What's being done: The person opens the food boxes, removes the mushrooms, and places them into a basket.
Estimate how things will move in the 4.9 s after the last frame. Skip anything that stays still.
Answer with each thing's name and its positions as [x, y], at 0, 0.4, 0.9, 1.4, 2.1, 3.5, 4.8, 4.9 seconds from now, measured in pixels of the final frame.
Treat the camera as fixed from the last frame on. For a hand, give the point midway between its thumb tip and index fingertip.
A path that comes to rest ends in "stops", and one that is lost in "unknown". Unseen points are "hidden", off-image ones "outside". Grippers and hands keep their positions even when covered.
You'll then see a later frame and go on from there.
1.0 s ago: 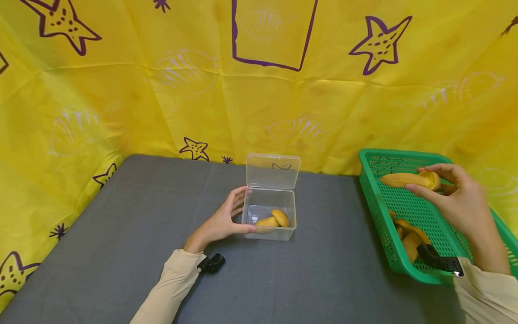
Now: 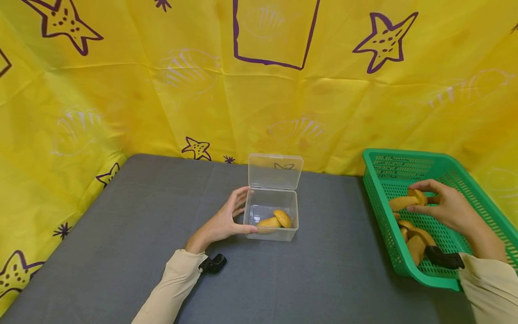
long-stemmed yellow mushroom: [409, 201] [407, 202] [405, 206] [402, 207] [398, 199] hidden [399, 205] [399, 205]
right hand: [408, 200] [409, 199] [405, 204] [404, 207] [404, 201] [356, 195] [291, 209] [288, 208]

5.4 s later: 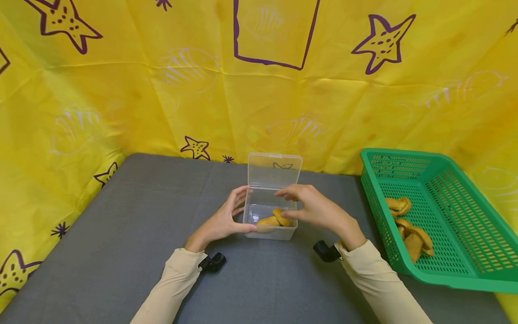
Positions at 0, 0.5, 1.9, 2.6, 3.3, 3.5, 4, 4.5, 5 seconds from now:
thick-stemmed yellow mushroom: [274, 221] [274, 221] [270, 219] [266, 209] [275, 198] [282, 196] [309, 199] [338, 203] [373, 208]
right hand: [275, 207] [269, 213] [265, 222] [259, 213] [267, 202] [274, 199] [300, 201] [331, 205] [367, 208]

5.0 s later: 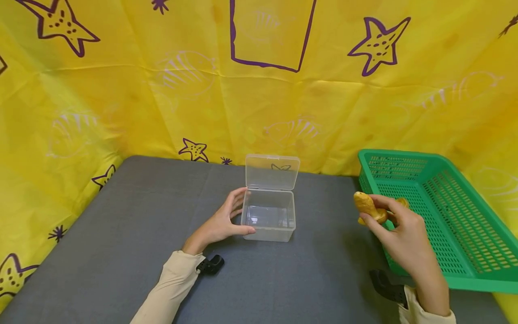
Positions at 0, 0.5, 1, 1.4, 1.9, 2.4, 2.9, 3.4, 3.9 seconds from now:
thick-stemmed yellow mushroom: [370, 209] [398, 210] [428, 221] [435, 234] [433, 248] [424, 259] [423, 264] [423, 264] hidden
right hand: [365, 209] [395, 211] [427, 219] [434, 230] [431, 245] [424, 250] [423, 238] [411, 231] [382, 225]

